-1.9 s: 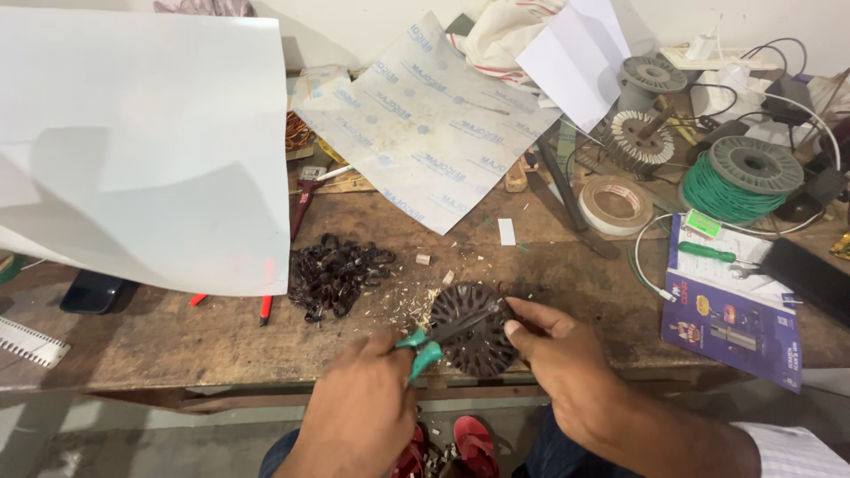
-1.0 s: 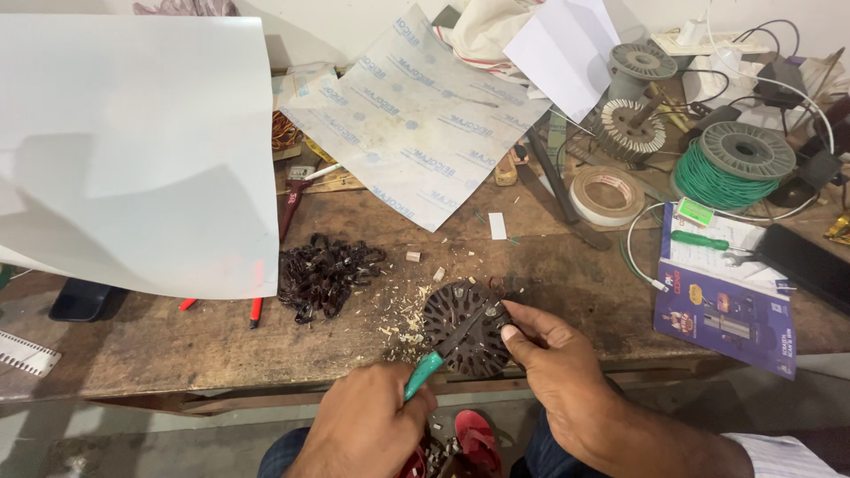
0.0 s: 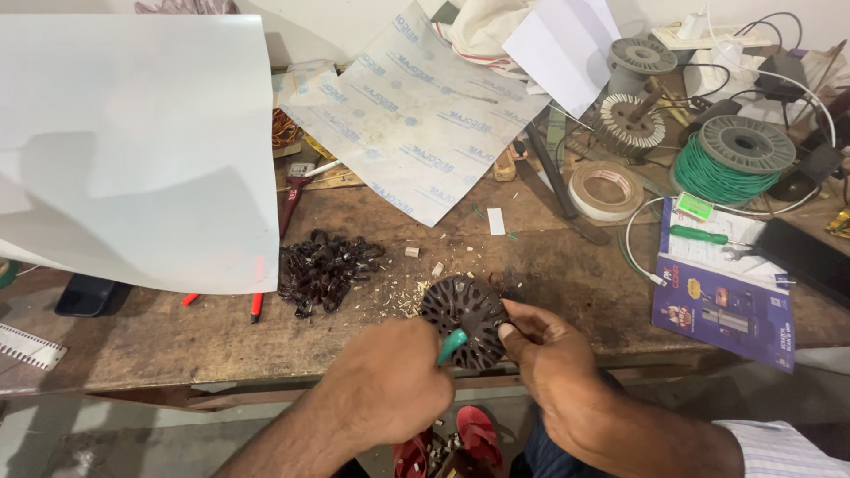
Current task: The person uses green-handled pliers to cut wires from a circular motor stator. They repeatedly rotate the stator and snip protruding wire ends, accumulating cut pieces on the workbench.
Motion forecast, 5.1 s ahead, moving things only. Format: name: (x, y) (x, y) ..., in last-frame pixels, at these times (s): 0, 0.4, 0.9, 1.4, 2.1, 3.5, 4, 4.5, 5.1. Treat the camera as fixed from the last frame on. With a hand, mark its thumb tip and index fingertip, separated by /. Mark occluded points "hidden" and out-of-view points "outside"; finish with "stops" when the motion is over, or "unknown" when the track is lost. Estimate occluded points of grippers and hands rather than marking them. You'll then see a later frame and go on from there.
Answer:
green-handled pliers: (452, 344) (421, 344) (415, 325) (415, 329) (436, 322) (392, 382) (422, 339) (384, 403) (408, 359)
left hand: (427, 383)/(408, 392) (376, 389)/(364, 407) (381, 364)/(389, 333) (382, 363)/(385, 360) (407, 379)/(390, 378) (362, 433)/(370, 402) (397, 380)/(401, 356) (363, 449)/(365, 415) (387, 398)/(384, 395)
right hand: (504, 334)/(505, 312) (497, 328)/(496, 309) (495, 318)/(490, 301) (492, 313)/(486, 296) (494, 317)/(496, 295) (494, 305)/(496, 296) (495, 308)/(492, 296) (493, 299)/(495, 307) (491, 292)/(489, 294)

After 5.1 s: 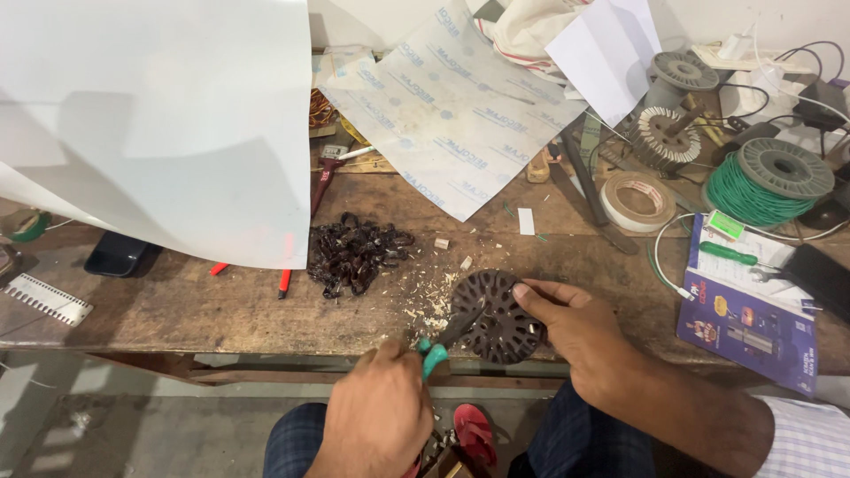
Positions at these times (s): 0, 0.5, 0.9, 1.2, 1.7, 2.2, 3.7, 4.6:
green-handled pliers: (433, 351) (432, 358) (427, 375) (418, 280) (503, 268) (437, 380) (475, 390) (468, 394)
dark round slotted motor stator: (497, 316) (491, 315) (495, 315) (493, 310) (513, 310) (500, 333) (506, 327) (501, 325)
left hand: (410, 386)/(406, 384) (418, 395)/(432, 405) (407, 418)/(418, 396) (424, 316)/(417, 293) (507, 303)/(499, 277) (434, 420)/(439, 388) (474, 445)/(493, 428) (461, 440)/(477, 435)
right hand: (520, 293)/(515, 294) (555, 301)/(556, 308) (550, 310)/(542, 315) (549, 329)/(537, 339) (564, 309)/(542, 316) (540, 317)/(532, 315) (540, 313)/(532, 315) (529, 305)/(527, 307)

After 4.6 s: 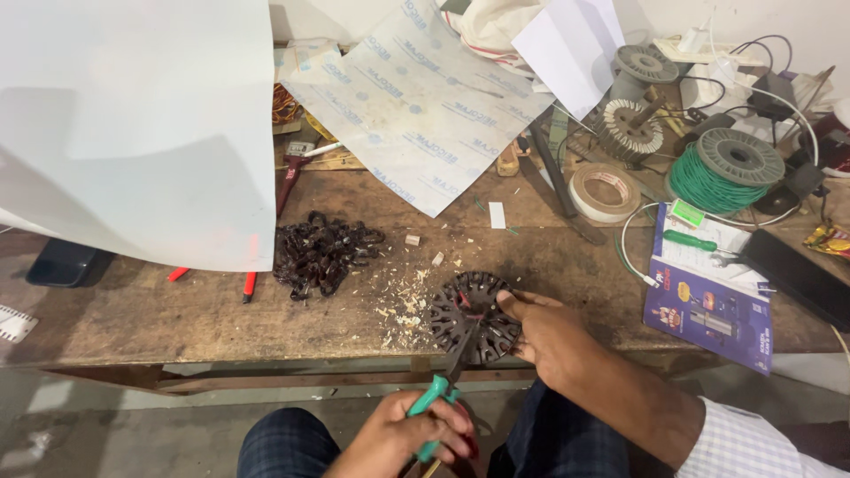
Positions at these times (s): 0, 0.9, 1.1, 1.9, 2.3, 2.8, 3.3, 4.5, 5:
green-handled pliers: (442, 386) (431, 336) (430, 337) (408, 360) (418, 351) (428, 356) (397, 432) (420, 333) (415, 327)
left hand: (436, 433)/(451, 427) (407, 378)/(405, 341) (413, 371)/(404, 353) (391, 404)/(398, 379) (403, 377)/(402, 338) (384, 388)/(387, 379) (374, 444)/(362, 446) (412, 363)/(392, 340) (392, 358)/(390, 319)
right hand: (501, 296)/(499, 298) (508, 300)/(508, 309) (508, 296)/(505, 306) (498, 298)/(498, 312) (498, 301)/(497, 315) (497, 297)/(495, 310) (491, 285)/(493, 292) (499, 290)/(495, 304) (501, 294)/(495, 307)

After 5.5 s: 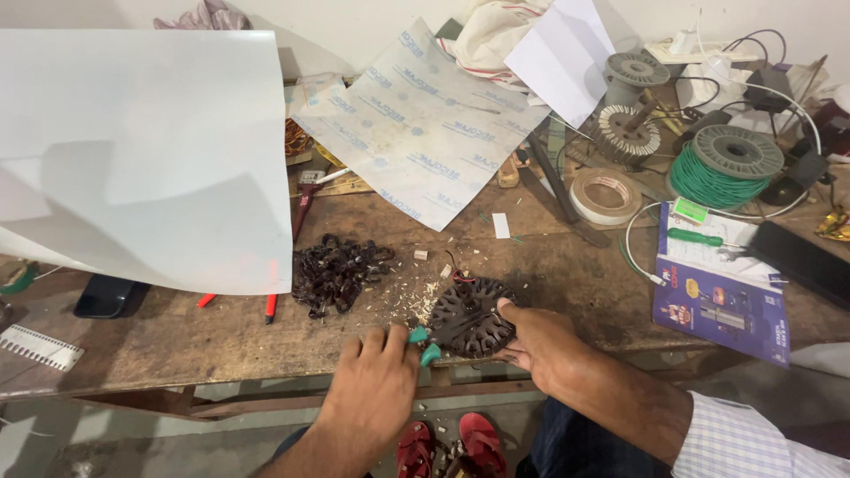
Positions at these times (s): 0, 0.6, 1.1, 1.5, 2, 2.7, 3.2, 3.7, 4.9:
green-handled pliers: (424, 345) (442, 342) (430, 374) (424, 375) (436, 378) (444, 435) (408, 436) (381, 443) (349, 359)
left hand: (400, 381)/(394, 358) (429, 382)/(405, 367) (415, 416)/(421, 422) (428, 370)/(422, 384) (453, 393)/(418, 370) (453, 405)/(445, 438) (386, 464)/(403, 444) (352, 473)/(376, 453) (334, 430)/(360, 421)
right hand: (502, 303)/(500, 317) (501, 305)/(497, 316) (498, 305)/(496, 316) (499, 310)/(495, 320) (497, 308)/(494, 319) (496, 307)/(494, 315) (491, 307)/(486, 313) (489, 320)/(488, 324) (487, 315)/(489, 322)

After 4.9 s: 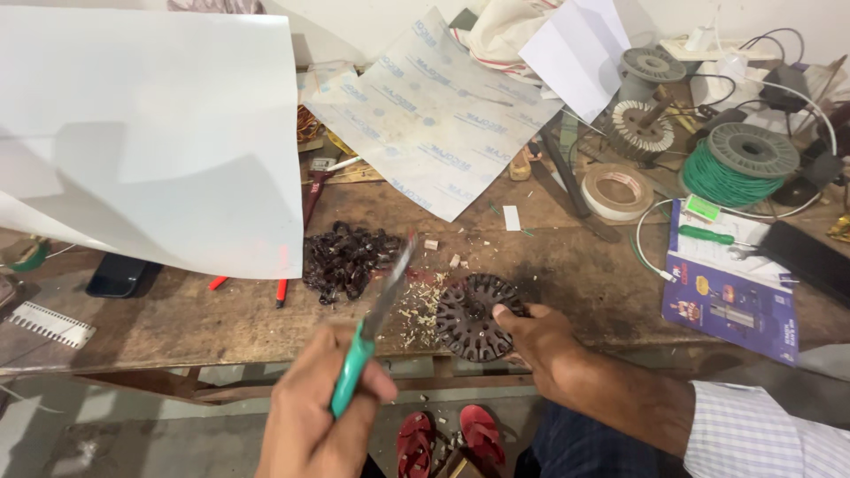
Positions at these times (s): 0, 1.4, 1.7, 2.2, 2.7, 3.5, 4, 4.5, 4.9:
green-handled pliers: (363, 343) (402, 393) (404, 401) (378, 445) (418, 412) (371, 451) (173, 354) (163, 312) (163, 312)
left hand: (347, 411)/(373, 403) (386, 439)/(394, 391) (389, 445)/(391, 410) outside/(367, 452) (404, 461)/(403, 418) outside/(365, 444) (185, 373)/(165, 370) outside/(366, 461) outside
right hand: (497, 307)/(498, 315) (499, 316)/(494, 320) (488, 337)/(508, 341) (486, 344)/(485, 352) (482, 348)/(493, 360) (490, 336)/(496, 343) (490, 331)/(496, 345) (510, 310)/(510, 327) (534, 317)/(522, 328)

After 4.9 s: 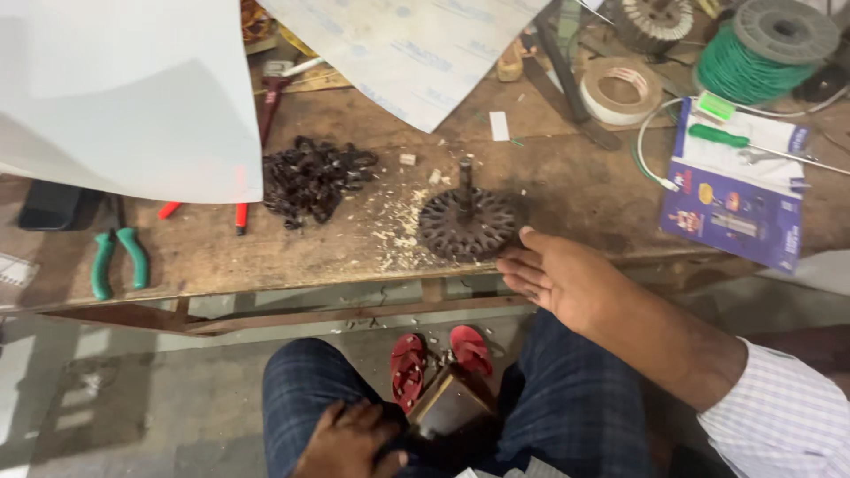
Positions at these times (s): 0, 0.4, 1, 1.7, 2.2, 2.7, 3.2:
dark round slotted motor stator: (467, 223) (467, 223) (467, 210) (536, 276) (538, 270) (534, 283) (539, 281)
left hand: (399, 439)/(396, 412) (463, 407)/(457, 364) (472, 245)/(472, 202) (499, 248)/(514, 270) (559, 200)/(557, 183) (601, 67)/(565, 73) (601, 77)/(583, 90)
right hand: (526, 234)/(513, 247) (543, 241)/(527, 251) (552, 262)/(534, 270) (571, 277)/(554, 286) (574, 270)/(562, 284) (573, 279)/(558, 293) (576, 279)/(565, 290)

